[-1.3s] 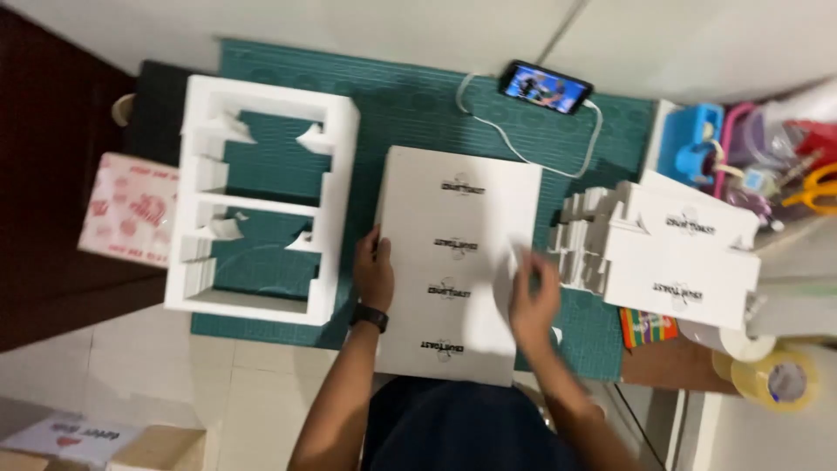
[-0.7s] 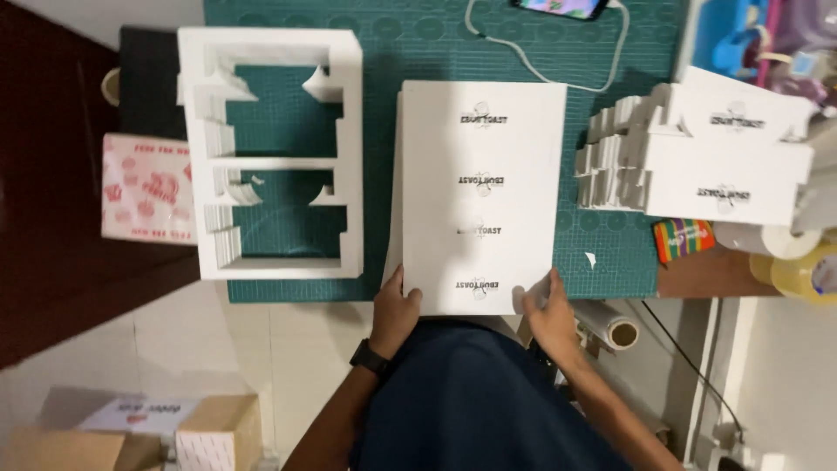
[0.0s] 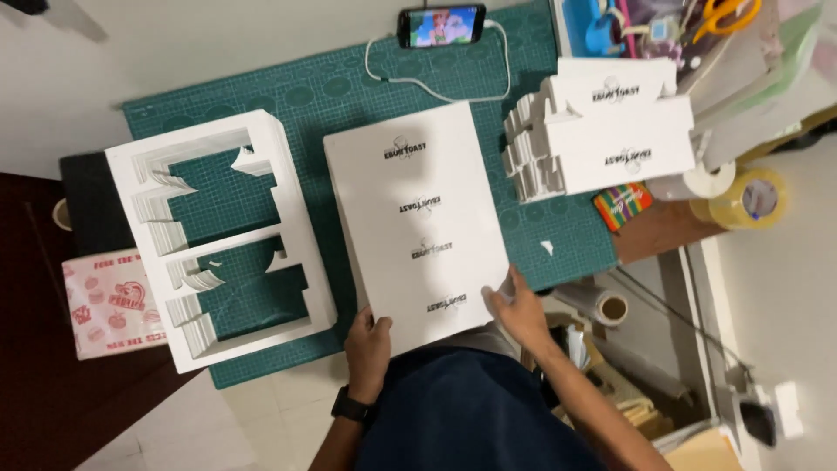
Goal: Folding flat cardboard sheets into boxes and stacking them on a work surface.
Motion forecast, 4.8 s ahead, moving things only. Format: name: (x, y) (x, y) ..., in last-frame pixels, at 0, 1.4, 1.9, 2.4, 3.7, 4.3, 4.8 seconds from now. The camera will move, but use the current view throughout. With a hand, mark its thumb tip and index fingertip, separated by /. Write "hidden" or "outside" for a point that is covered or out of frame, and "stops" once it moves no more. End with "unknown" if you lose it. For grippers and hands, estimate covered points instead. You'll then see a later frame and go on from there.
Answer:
batch of white printed die-cut cardboard sheets: (418, 225) (420, 228) (427, 232) (429, 228) (503, 332) (478, 309) (475, 297)
left hand: (388, 317)/(373, 306) (383, 300)/(365, 293) (389, 298)/(370, 292) (389, 300)/(368, 294) (376, 447)/(434, 399) (382, 352)/(418, 334) (371, 356)/(306, 321)
right hand: (488, 288)/(512, 267) (581, 413)/(576, 373) (504, 296)/(522, 253) (499, 301)/(514, 266) (609, 298)/(669, 186) (592, 299)/(605, 283) (587, 306)/(610, 250)

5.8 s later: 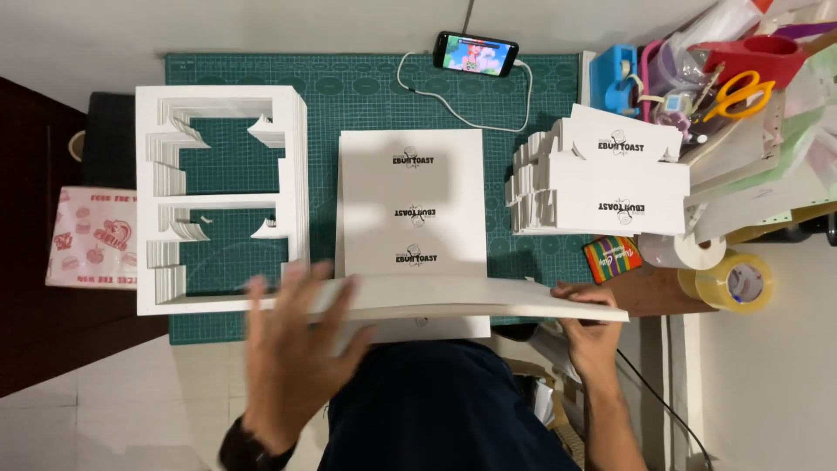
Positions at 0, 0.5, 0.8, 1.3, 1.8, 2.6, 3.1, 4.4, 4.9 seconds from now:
batch of white printed die-cut cardboard sheets: (438, 300) (449, 297) (495, 304) (421, 223) (417, 250) (419, 246) (418, 244) (417, 247) (418, 234)
left hand: (372, 325)/(351, 277) (380, 313)/(373, 314) (353, 331)/(365, 326) (370, 278)/(365, 283) (373, 287)/(369, 289) (373, 284)/(371, 287) (374, 284)/(373, 284) (374, 287)/(373, 287) (373, 286)/(357, 280)
right hand: (556, 309)/(573, 299) (552, 296)/(573, 293) (644, 286)/(781, 285) (480, 244)/(487, 235) (469, 93)/(485, 60) (444, 77)/(461, 47) (450, 73)/(469, 33) (446, 80)/(456, 52) (461, 158)/(462, 143)

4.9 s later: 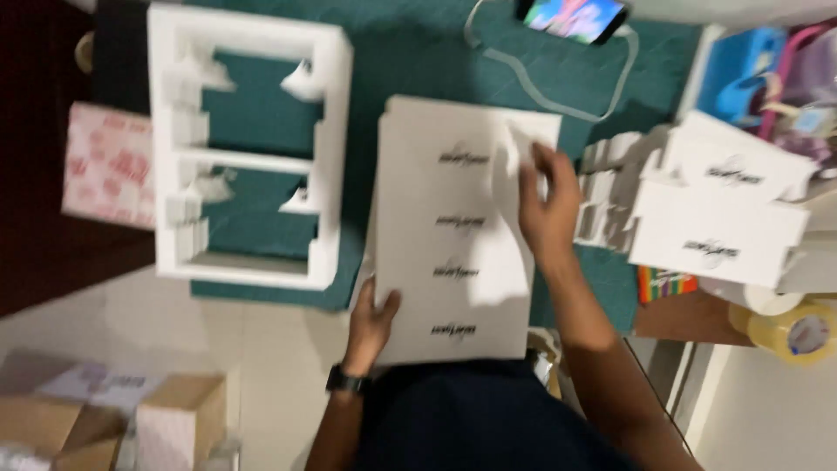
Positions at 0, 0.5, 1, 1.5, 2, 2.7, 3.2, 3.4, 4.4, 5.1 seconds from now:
left hand: (402, 289)/(384, 273) (410, 263)/(398, 260) (407, 290)/(382, 277) (398, 295)/(373, 279) (400, 319)/(379, 319) (398, 315)/(376, 314) (436, 341)/(431, 336) (433, 342)/(432, 342) (396, 343)/(381, 349) (502, 350)/(515, 261)
right hand: (528, 166)/(533, 147) (422, 278)/(426, 300) (404, 316)/(421, 325) (404, 325)/(414, 333) (407, 319)/(416, 329) (420, 348)/(439, 351) (429, 353)/(444, 351) (435, 353)/(447, 349) (550, 315)/(551, 330) (522, 335)/(506, 374)

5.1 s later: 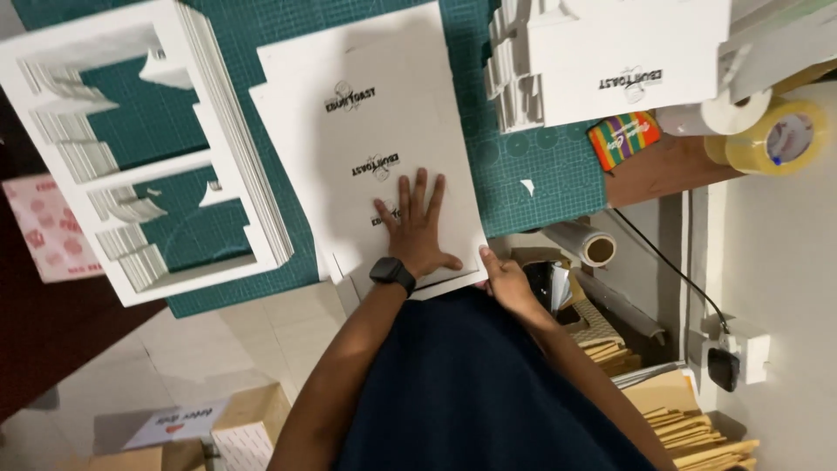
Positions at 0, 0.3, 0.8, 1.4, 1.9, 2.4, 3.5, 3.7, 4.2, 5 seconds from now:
batch of white printed die-cut cardboard sheets: (377, 164) (373, 164) (378, 180) (378, 187) (380, 185) (374, 186) (378, 184) (376, 184) (374, 189) (366, 183)
left hand: (461, 269)/(440, 177) (455, 267)/(438, 178) (396, 214)/(346, 178) (439, 196)/(355, 153) (442, 194)/(351, 153) (440, 196)/(353, 153) (435, 194)/(350, 152) (436, 193)/(351, 152) (449, 239)/(400, 160) (436, 196)/(356, 152)
right hand: (481, 249)/(481, 291) (474, 243)/(481, 274) (445, 191)/(467, 176) (449, 201)/(464, 187) (454, 196)/(460, 185) (447, 213)/(462, 193) (448, 224)/(454, 209) (445, 224)/(456, 207) (452, 221)/(463, 218) (442, 218)/(449, 217)

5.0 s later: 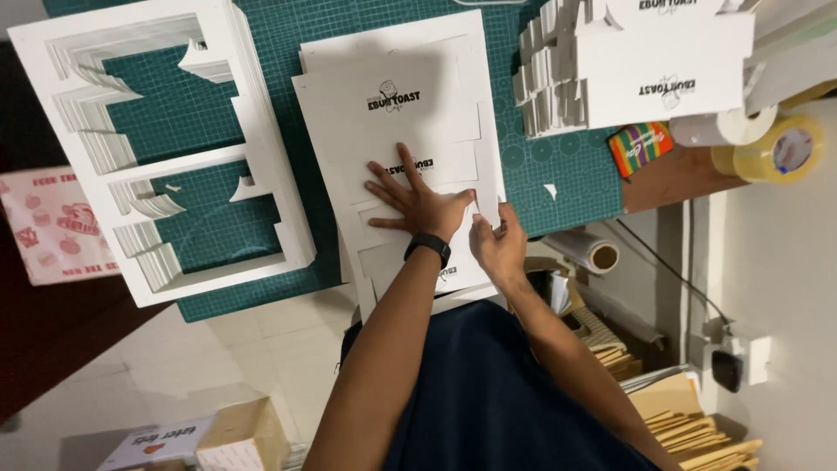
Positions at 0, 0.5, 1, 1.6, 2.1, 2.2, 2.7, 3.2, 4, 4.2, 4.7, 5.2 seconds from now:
batch of white printed die-cut cardboard sheets: (403, 179) (402, 182) (411, 176) (410, 176) (410, 184) (410, 182) (413, 188) (415, 188) (415, 181) (420, 179) stops
left hand: (473, 194)/(398, 148) (468, 203)/(397, 153) (450, 208)/(406, 152) (349, 237)/(336, 227) (354, 217)/(354, 222) (355, 216)/(354, 222) (361, 220)/(353, 229) (362, 230)/(350, 241) (371, 258)/(349, 255) (370, 257)/(356, 260) (369, 235)/(369, 252) (373, 243)/(378, 263)
right hand: (478, 216)/(484, 216) (471, 235)/(477, 232) (489, 212)/(489, 213) (479, 216)/(500, 198) (397, 220)/(403, 227) (366, 228)/(384, 249) (368, 230)/(383, 242) (370, 233)/(385, 244) (371, 232)/(384, 247) (383, 270)/(398, 275) (370, 230)/(391, 251) (368, 229)/(384, 242)

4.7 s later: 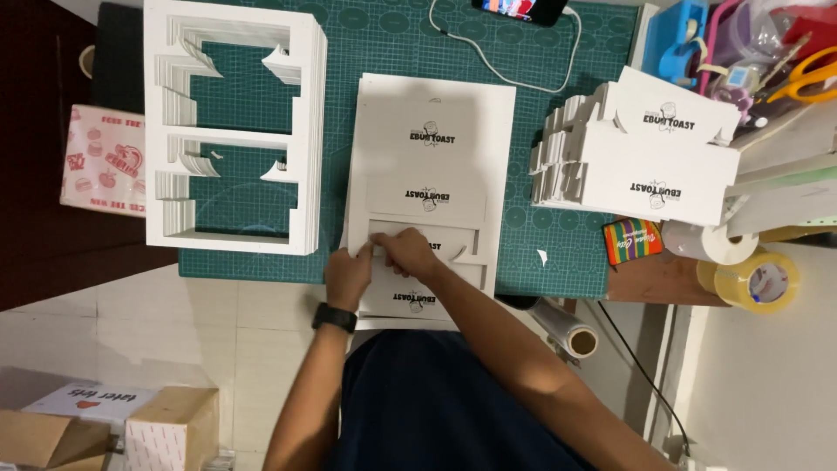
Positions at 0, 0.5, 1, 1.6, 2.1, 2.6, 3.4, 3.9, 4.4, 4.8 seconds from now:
batch of white printed die-cut cardboard sheets: (429, 204) (432, 208) (432, 206) (428, 202) (426, 203) (419, 209) (434, 202) (453, 160) (430, 211) (427, 209)
bunch of white flat box blanks with logo: hidden hidden hidden (415, 271) (417, 273) (412, 284) (215, 382) (445, 252) (718, 155) (682, 153)
left hand: (370, 243)/(365, 260) (371, 251)/(370, 271) (374, 256)/(370, 269) (369, 245)/(364, 249) (360, 247)/(360, 243) (366, 298)/(371, 304) (196, 438)/(194, 436) (384, 326)/(378, 294) (419, 327)/(429, 304) (414, 322)/(424, 316)
right hand: (372, 238)/(385, 262) (371, 238)/(381, 254) (373, 238)/(379, 250) (385, 274)/(397, 284) (398, 298)/(406, 311) (426, 286)/(424, 273) (422, 319)/(417, 300) (501, 335)/(474, 300) (721, 213)/(712, 189) (695, 198)/(686, 185)

